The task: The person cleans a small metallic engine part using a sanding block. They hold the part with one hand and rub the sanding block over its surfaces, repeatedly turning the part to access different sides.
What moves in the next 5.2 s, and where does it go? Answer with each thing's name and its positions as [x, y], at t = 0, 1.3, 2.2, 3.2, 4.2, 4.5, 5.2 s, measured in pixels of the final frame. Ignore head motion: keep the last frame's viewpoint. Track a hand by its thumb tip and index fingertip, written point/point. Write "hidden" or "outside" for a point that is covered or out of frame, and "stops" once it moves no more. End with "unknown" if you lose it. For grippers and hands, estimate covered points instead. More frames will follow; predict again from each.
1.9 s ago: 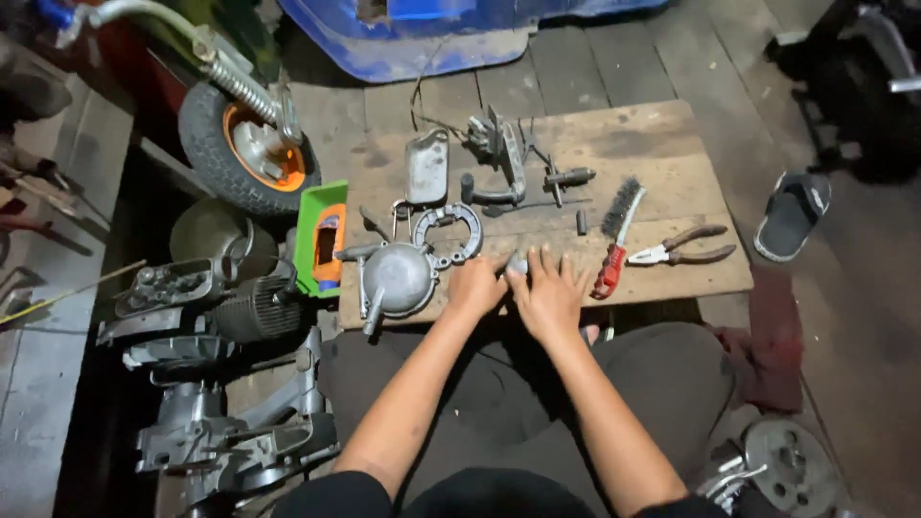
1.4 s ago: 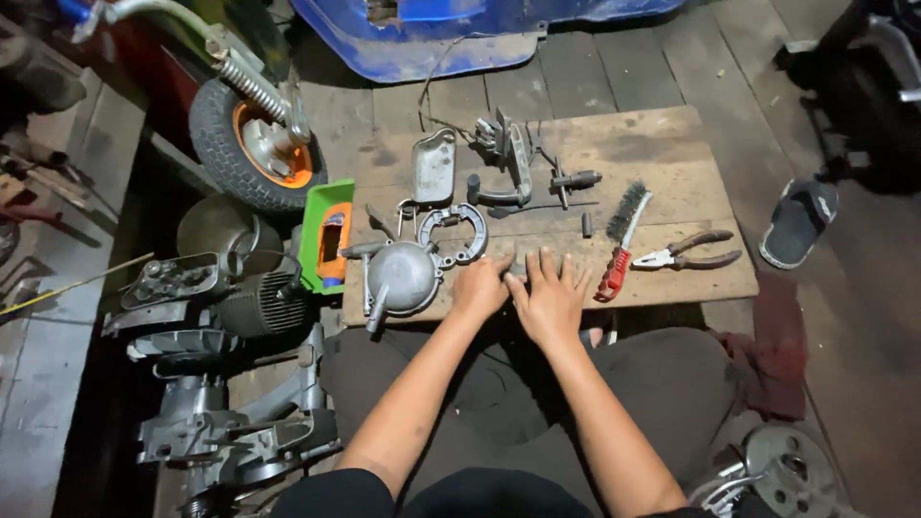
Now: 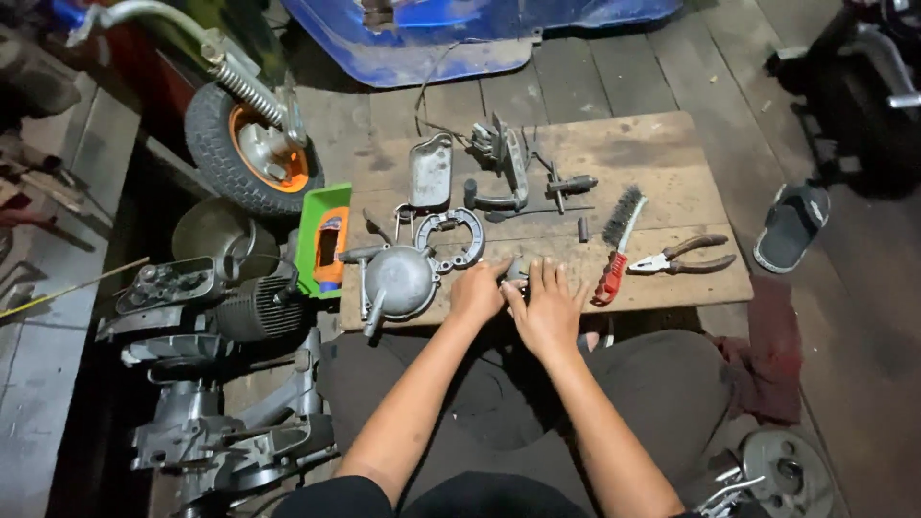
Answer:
small metal engine part: [517, 281] [516, 281] [514, 279] [525, 274] [497, 285] [478, 276] [511, 284]
grey sanding block: [512, 270] [510, 272] [510, 271] [515, 273] [473, 277] [455, 275] [488, 279]
left hand: [513, 280]/[512, 256] [511, 281]/[509, 260] [508, 283]/[508, 259] [526, 296]/[513, 255] [483, 267]/[473, 265] [463, 260]/[468, 260] [498, 264]/[509, 266]
right hand: [507, 282]/[537, 257] [507, 280]/[534, 255] [503, 279]/[529, 255] [527, 270]/[539, 253] [513, 286]/[505, 277] [488, 301]/[494, 270] [539, 269]/[525, 259]

